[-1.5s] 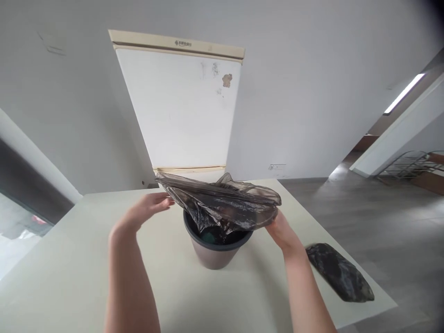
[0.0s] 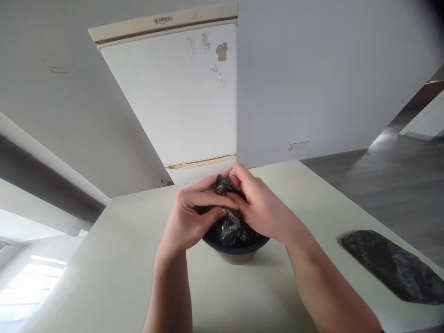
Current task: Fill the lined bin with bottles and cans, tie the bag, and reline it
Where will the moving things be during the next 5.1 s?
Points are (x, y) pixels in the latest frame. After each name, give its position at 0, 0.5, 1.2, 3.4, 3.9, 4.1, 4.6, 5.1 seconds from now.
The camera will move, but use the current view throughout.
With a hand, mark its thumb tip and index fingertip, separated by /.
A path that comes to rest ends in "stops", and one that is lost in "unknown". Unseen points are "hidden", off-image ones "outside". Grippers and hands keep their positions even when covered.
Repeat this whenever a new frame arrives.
black trash bag filled with cans and bottles: (232, 222) (231, 219) (232, 223) hidden hidden (414, 241) (352, 218) (365, 229)
left hand: (226, 195)/(236, 199) (212, 185)/(225, 183) (217, 194)/(222, 204) (199, 184)/(215, 177) (200, 182)/(217, 180) (201, 184)/(220, 181) (202, 184)/(219, 180) (202, 180)/(217, 178)
right hand: (231, 188)/(242, 187) (243, 196)/(248, 192) (232, 197)/(227, 204) unknown

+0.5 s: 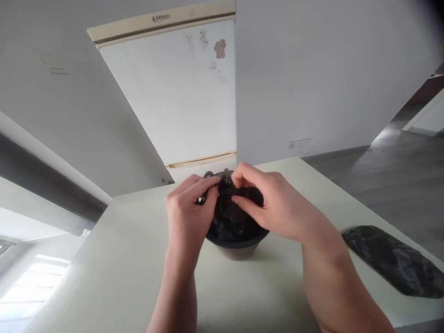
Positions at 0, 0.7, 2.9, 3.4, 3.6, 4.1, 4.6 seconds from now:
black trash bag filled with cans and bottles: (230, 215) (231, 218) hidden hidden (409, 227) (351, 211) (362, 220)
left hand: (211, 181)/(223, 178) (216, 189)/(221, 200) (199, 180)/(214, 173) (199, 179)/(217, 176) (201, 180)/(219, 178) (202, 180)/(218, 176) (202, 177)/(216, 175)
right hand: (242, 191)/(247, 186) (231, 192)/(226, 199) unknown

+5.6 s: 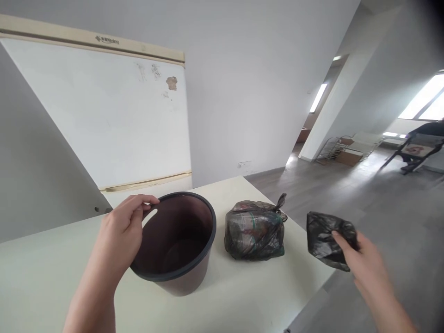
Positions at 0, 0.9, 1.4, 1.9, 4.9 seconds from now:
empty black trash bag: hidden (145, 200) hidden (156, 224) (218, 207)
left hand: (139, 203)/(156, 200) (120, 194)/(127, 193) unknown

